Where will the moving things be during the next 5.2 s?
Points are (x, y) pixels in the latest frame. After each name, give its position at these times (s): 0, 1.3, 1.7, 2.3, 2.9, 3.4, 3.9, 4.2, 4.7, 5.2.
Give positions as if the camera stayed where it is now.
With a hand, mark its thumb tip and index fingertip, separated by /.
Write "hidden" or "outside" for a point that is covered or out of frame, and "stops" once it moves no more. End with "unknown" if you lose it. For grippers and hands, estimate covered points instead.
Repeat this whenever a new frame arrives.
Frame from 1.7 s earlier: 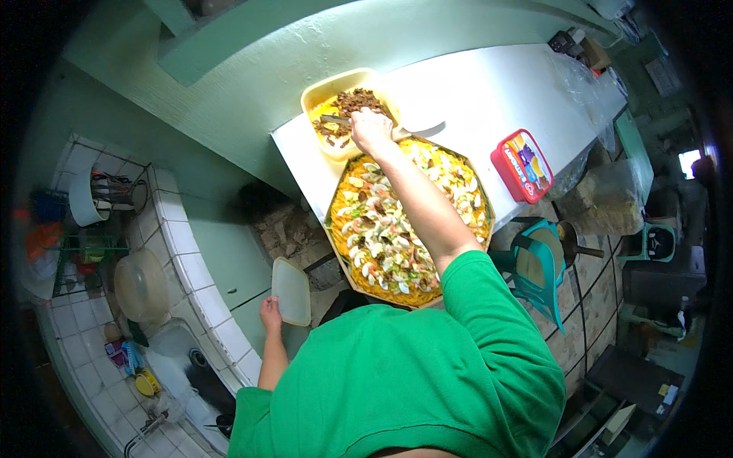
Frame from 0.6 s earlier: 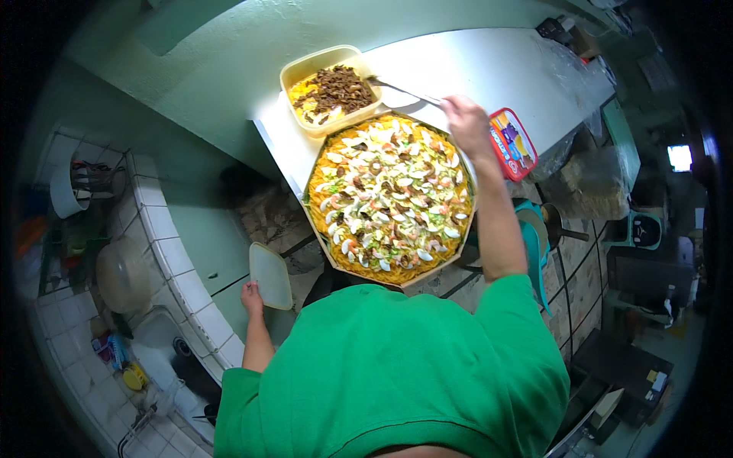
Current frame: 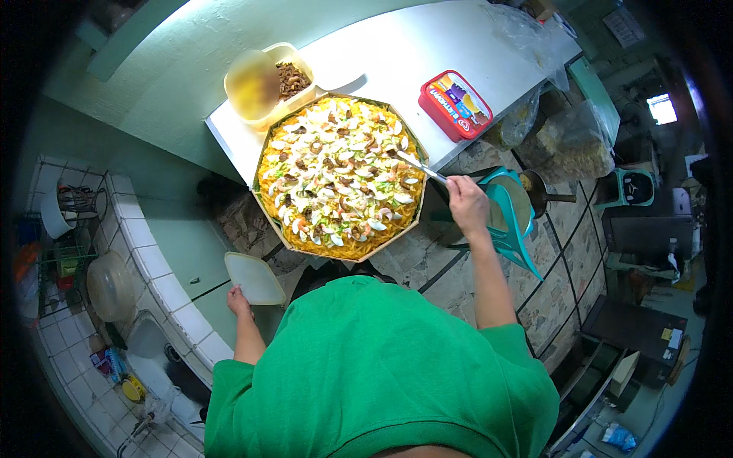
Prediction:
metal kitchen tongs: (421, 167) (407, 162) (396, 141) (310, 78) (411, 129) (422, 144) (393, 143) (421, 139) (415, 147) (402, 117)
translucent plastic container lid: (254, 279) (246, 273) (248, 277) (249, 274) (249, 278) (264, 293) (269, 301) (268, 297) (264, 292) (261, 290)
left hand: (237, 284)/(238, 287) (229, 282)/(231, 284) (231, 285)/(233, 287) (233, 281)/(235, 283) (233, 285)/(235, 288) (246, 304)/(248, 306) (252, 312)/(254, 313) (252, 307)/(253, 309) (248, 306)/(250, 308) (246, 303)/(248, 305)
right hand: (451, 180)/(452, 180) (436, 167)/(439, 166) (427, 146)/(428, 143) (324, 73)/(332, 75) (440, 141)/(439, 134) (447, 156)/(446, 151) (420, 147)/(420, 146) (447, 144)/(447, 143) (437, 155)/(440, 154) (428, 121)/(428, 119)

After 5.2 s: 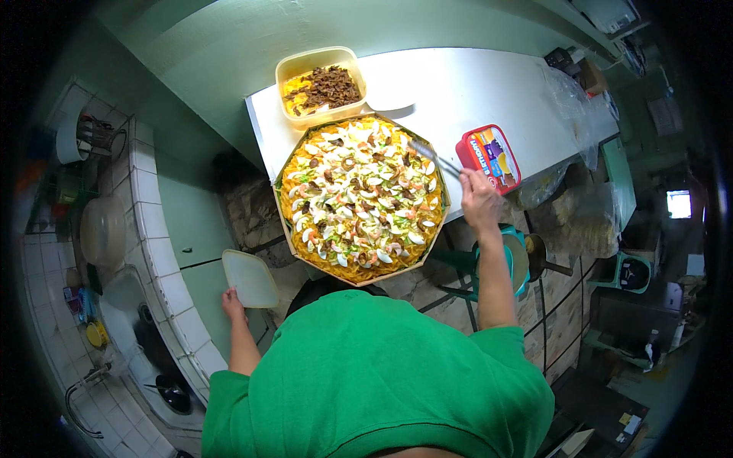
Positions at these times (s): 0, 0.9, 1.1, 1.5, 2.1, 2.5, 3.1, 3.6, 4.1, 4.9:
metal kitchen tongs: (440, 161) (372, 82) (363, 87) (352, 81) (322, 87) (453, 130) (436, 236) (444, 172) (361, 90) (405, 158)
translucent plastic container lid: (250, 279) (252, 287) (251, 278) (243, 277) (244, 298) (244, 292) (256, 296) (254, 293) (248, 287) (247, 281)
left hand: (232, 287)/(233, 289) (236, 289)/(236, 291) (235, 282)/(235, 284) (228, 287)/(229, 287) (229, 304)/(230, 306) (227, 298)/(228, 299) (238, 300)/(240, 300) (237, 299)/(239, 301) (232, 292)/(232, 294) (228, 286)/(229, 286)
right hand: (463, 173)/(463, 171) (394, 86)/(397, 88) (384, 87)/(387, 89) (374, 97)/(379, 93) (342, 88)/(349, 90) (482, 151)/(480, 149) (463, 249)/(463, 246) (474, 195)/(471, 190) (377, 91)/(384, 94) (430, 168)/(429, 169)

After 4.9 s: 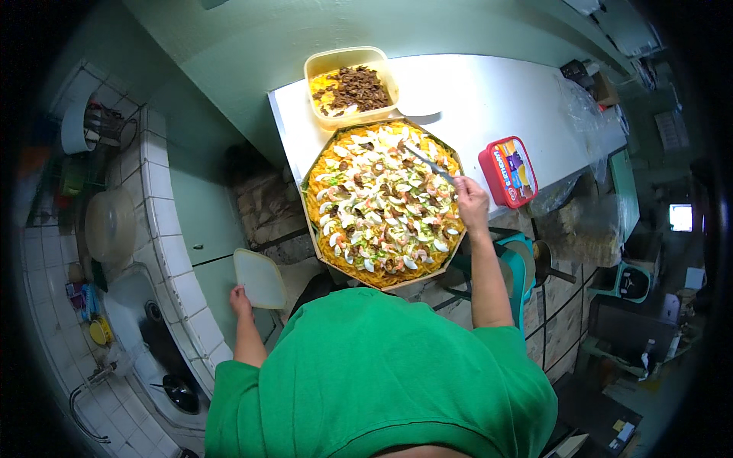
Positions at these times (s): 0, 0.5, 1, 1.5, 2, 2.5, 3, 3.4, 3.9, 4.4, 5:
metal kitchen tongs: (434, 166) (402, 148) (360, 97) (410, 122) (423, 155) (350, 96) (348, 93) (406, 160) (417, 240) (437, 249) (438, 227)
translucent plastic container lid: (260, 279) (263, 281) (259, 282) (255, 284) (261, 279) (259, 282) (256, 288) (260, 280) (269, 298) (270, 298) (268, 287)
left hand: (240, 284)/(241, 285) (244, 287)/(244, 288) (243, 287)/(244, 289) (239, 290)/(240, 291) (243, 285)/(243, 286) (243, 289)/(242, 290) (239, 292)/(239, 294) (244, 285)/(244, 287) (252, 301)/(251, 303) (254, 302)/(253, 303) (252, 293)/(251, 294)
right hand: (458, 178)/(455, 179) (433, 159)/(429, 158) (375, 95)/(382, 98) (436, 131)/(436, 133) (447, 165)/(447, 164) (366, 97)/(372, 100) (368, 92)/(371, 97) (438, 165)/(437, 168) (452, 243)/(452, 240) (466, 256)/(466, 254) (470, 227)/(470, 228)

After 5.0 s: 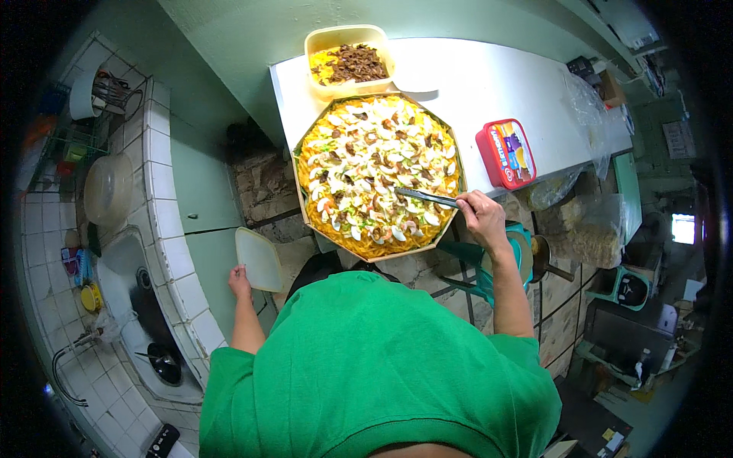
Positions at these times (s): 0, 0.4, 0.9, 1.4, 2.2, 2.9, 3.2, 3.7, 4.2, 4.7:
metal kitchen tongs: (428, 197) (424, 216) (425, 227) (424, 137) (387, 83) (473, 219) (452, 226) (421, 204) (402, 215) (398, 194)
right hand: (461, 199)/(462, 200) (453, 227)/(456, 222) (451, 242)/(454, 235) (457, 159)/(454, 154) (419, 93)/(420, 93) (495, 237)/(497, 235) (474, 238)/(478, 240) (448, 214)/(452, 214) (426, 225)/(435, 228) (427, 197)/(433, 199)

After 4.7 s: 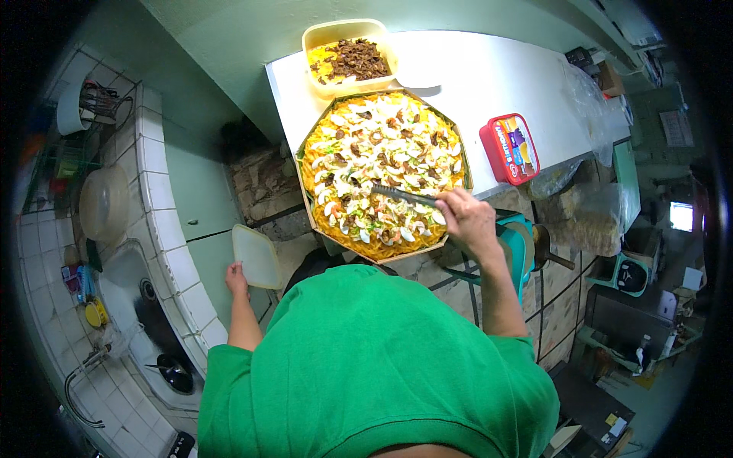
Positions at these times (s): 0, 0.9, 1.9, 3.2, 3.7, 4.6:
metal kitchen tongs: (408, 197) (391, 62) (458, 156) (330, 64) (409, 123) (430, 161)
translucent plastic container lid: (255, 256) (249, 261) (281, 296) (269, 295) (265, 272) (269, 275)
left hand: (239, 262)/(238, 264) (232, 263)/(232, 266) (266, 301)/(265, 302) (252, 301)/(251, 303) (248, 280)/(248, 282) (252, 281)/(252, 284)
right hand: (438, 200)/(443, 201) (412, 67)/(418, 72) (487, 167)/(484, 166) (347, 66)/(348, 66) (445, 134)/(441, 133) (455, 174)/(455, 171)

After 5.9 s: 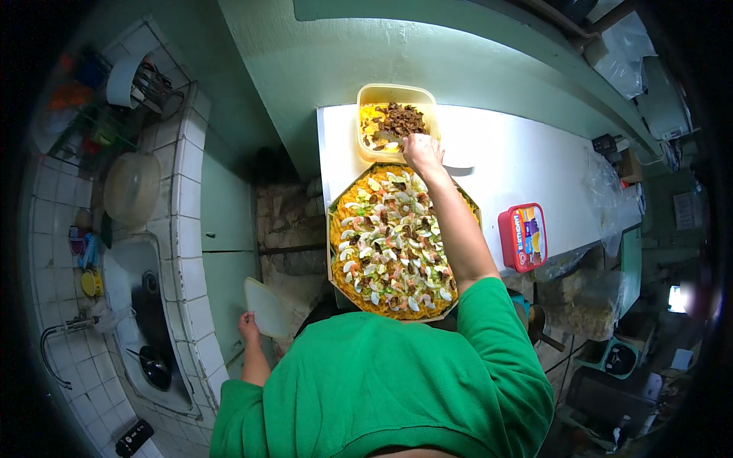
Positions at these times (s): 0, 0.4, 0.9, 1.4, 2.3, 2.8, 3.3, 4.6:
metal kitchen tongs: (391, 136) (393, 140) (481, 189) (490, 262) (417, 140) (417, 131) (504, 205) (456, 280)
translucent plastic container lid: (267, 308) (270, 298) (269, 304) (270, 293) (276, 298) (265, 293) (271, 281) (276, 304)
left hand: (250, 309)/(249, 311) (253, 299)/(251, 301) (250, 307)/(250, 308) (252, 291)/(252, 294) (258, 298)/(256, 299) (249, 292)/(248, 295) (252, 279)/(251, 280) (257, 306)/(256, 306)
right hand: (406, 141)/(411, 147) (407, 144)/(413, 144) (509, 208)/(505, 206) (507, 280)/(506, 278) (427, 145)/(428, 144) (440, 144)/(440, 143) (523, 229)/(522, 226) (480, 295)/(479, 292)

